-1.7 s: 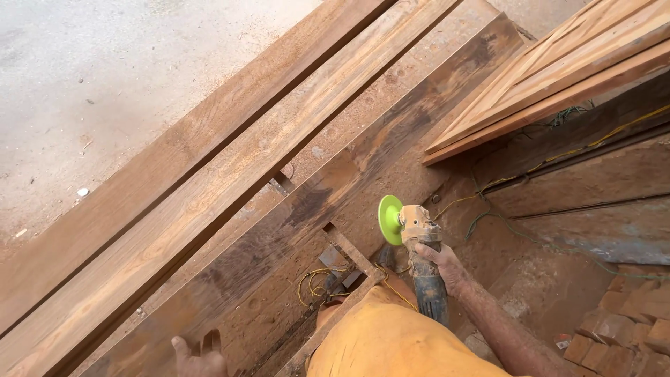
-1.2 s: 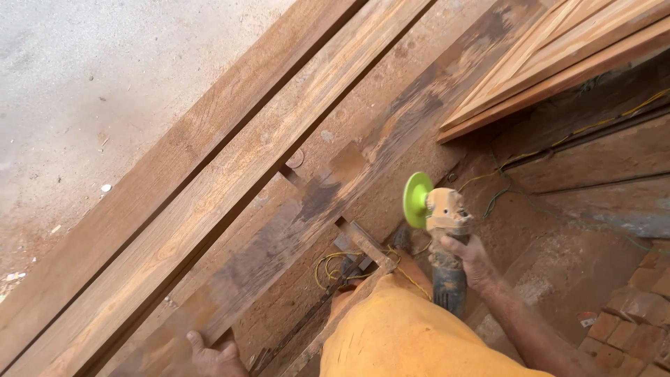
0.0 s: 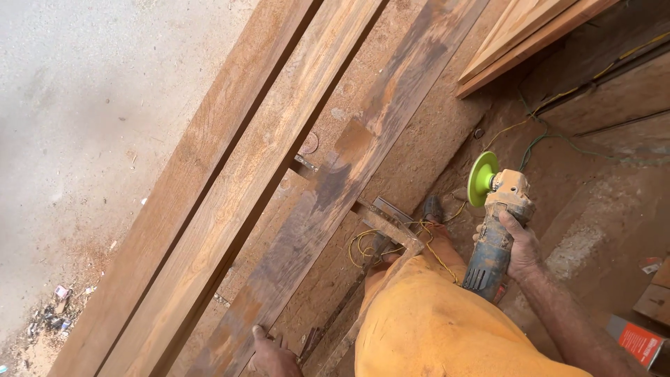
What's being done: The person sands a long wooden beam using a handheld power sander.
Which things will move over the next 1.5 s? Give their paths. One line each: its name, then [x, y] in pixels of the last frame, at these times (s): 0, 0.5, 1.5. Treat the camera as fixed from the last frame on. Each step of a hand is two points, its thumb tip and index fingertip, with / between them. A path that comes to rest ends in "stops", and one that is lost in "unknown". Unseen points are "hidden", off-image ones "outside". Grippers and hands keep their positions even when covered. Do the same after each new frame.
power sander with green disc: [504, 212] [499, 209] [490, 196]
long wooden beam with dark patches: [319, 204] [329, 198] [275, 196]
left hand: [250, 329]/[261, 327] [279, 284]/[264, 272] [244, 264]/[220, 258]
right hand: [503, 216]/[490, 214] [499, 209]/[486, 210] [495, 190]/[476, 198]

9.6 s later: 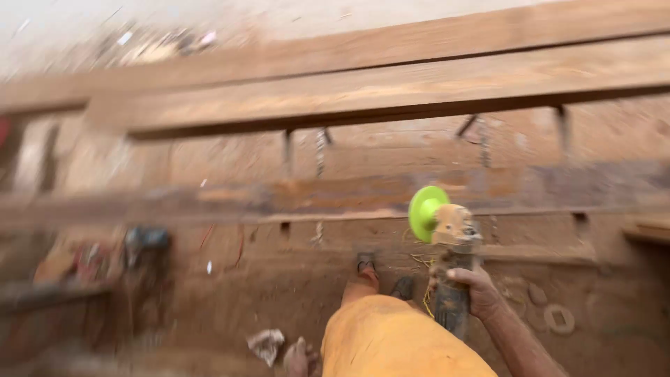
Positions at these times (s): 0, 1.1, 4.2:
power sander with green disc: [452, 245] [335, 189] [197, 255]
left hand: [304, 336]/[311, 345] [320, 339]/[328, 341] [155, 289]/[156, 279]
right hand: [451, 274]/[441, 256] [338, 214]/[338, 191] [182, 284]/[195, 262]

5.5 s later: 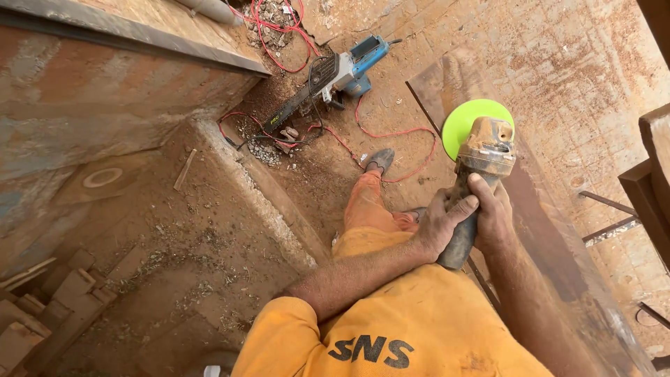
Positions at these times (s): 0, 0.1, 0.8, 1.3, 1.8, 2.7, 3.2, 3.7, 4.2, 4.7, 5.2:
power sander with green disc: [479, 168] [467, 149] [461, 143] [471, 149] [459, 138] [444, 123] [427, 123] [421, 132] [429, 124] [458, 154] [475, 177]
left hand: [470, 195]/[460, 189] [461, 183]/[454, 180] [457, 179]/[449, 178] [462, 180]/[450, 175] [456, 172]/[448, 166] [445, 165]/[439, 161] [427, 170]/[426, 164] [421, 174]/[422, 168] [425, 163]/[426, 161] [450, 186]/[443, 183] [465, 210]/[447, 200]
right hand: [472, 171]/[465, 163] [464, 157]/[455, 153] [458, 156]/[449, 148] [465, 156]/[455, 147] [456, 147]/[450, 137] [444, 140]/[438, 129] [423, 141]/[422, 128] [416, 149]/[418, 137] [424, 141]/[425, 135] [451, 165]/[445, 157] [465, 189]/[456, 173]

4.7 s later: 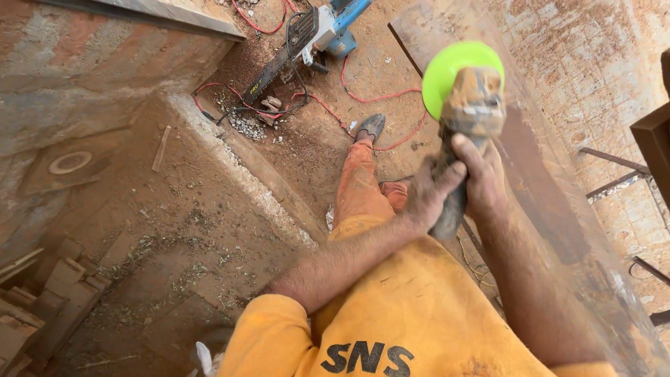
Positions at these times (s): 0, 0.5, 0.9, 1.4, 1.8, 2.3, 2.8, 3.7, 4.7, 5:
power sander with green disc: [469, 126] [487, 154] [438, 62] [461, 114] [455, 108] [496, 177] [495, 238] [457, 193] [491, 239] [478, 238]
left hand: [457, 163]/[450, 160] [472, 191]/[454, 179] [432, 106]/[431, 114] [451, 162]/[440, 153] [444, 150]/[440, 150] [477, 213]/[460, 200] [480, 263]/[462, 245] [436, 210]/[424, 203] [467, 262]/[449, 252] [460, 261]/[445, 247]
right hand: [459, 138]/[453, 129] [473, 166]/[465, 149] [431, 78]/[426, 74] [452, 125]/[448, 111] [450, 119]/[447, 112] [487, 186]/[481, 174] [494, 242]/[483, 226] [446, 190]/[439, 180] [483, 241]/[476, 228] [472, 238]/[466, 225]

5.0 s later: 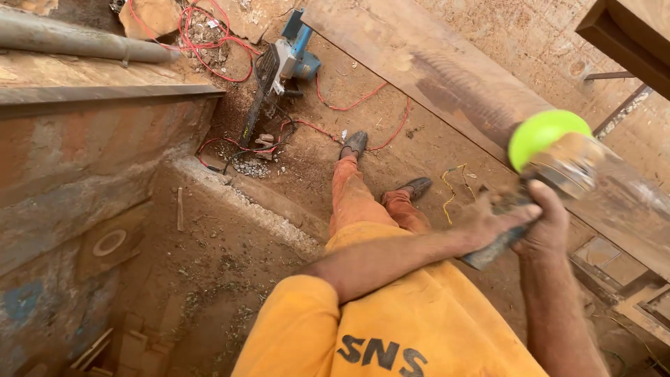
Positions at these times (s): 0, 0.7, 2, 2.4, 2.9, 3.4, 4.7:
power sander with green disc: [546, 181] [542, 178] [539, 186] [595, 231] [443, 128] [563, 201] [590, 246]
left hand: [532, 215]/[518, 205] [532, 219]/[525, 200] [526, 224]/[522, 205] [577, 257]/[556, 244] [438, 166]/[442, 161] [543, 239]/[520, 223] [574, 276]/[558, 270]
right hand: [534, 185]/[526, 172] [524, 196]/[514, 180] [518, 198]/[510, 181] [579, 225]/[568, 210] [427, 148]/[421, 142] [542, 211]/[532, 199] [570, 252]/[563, 236]

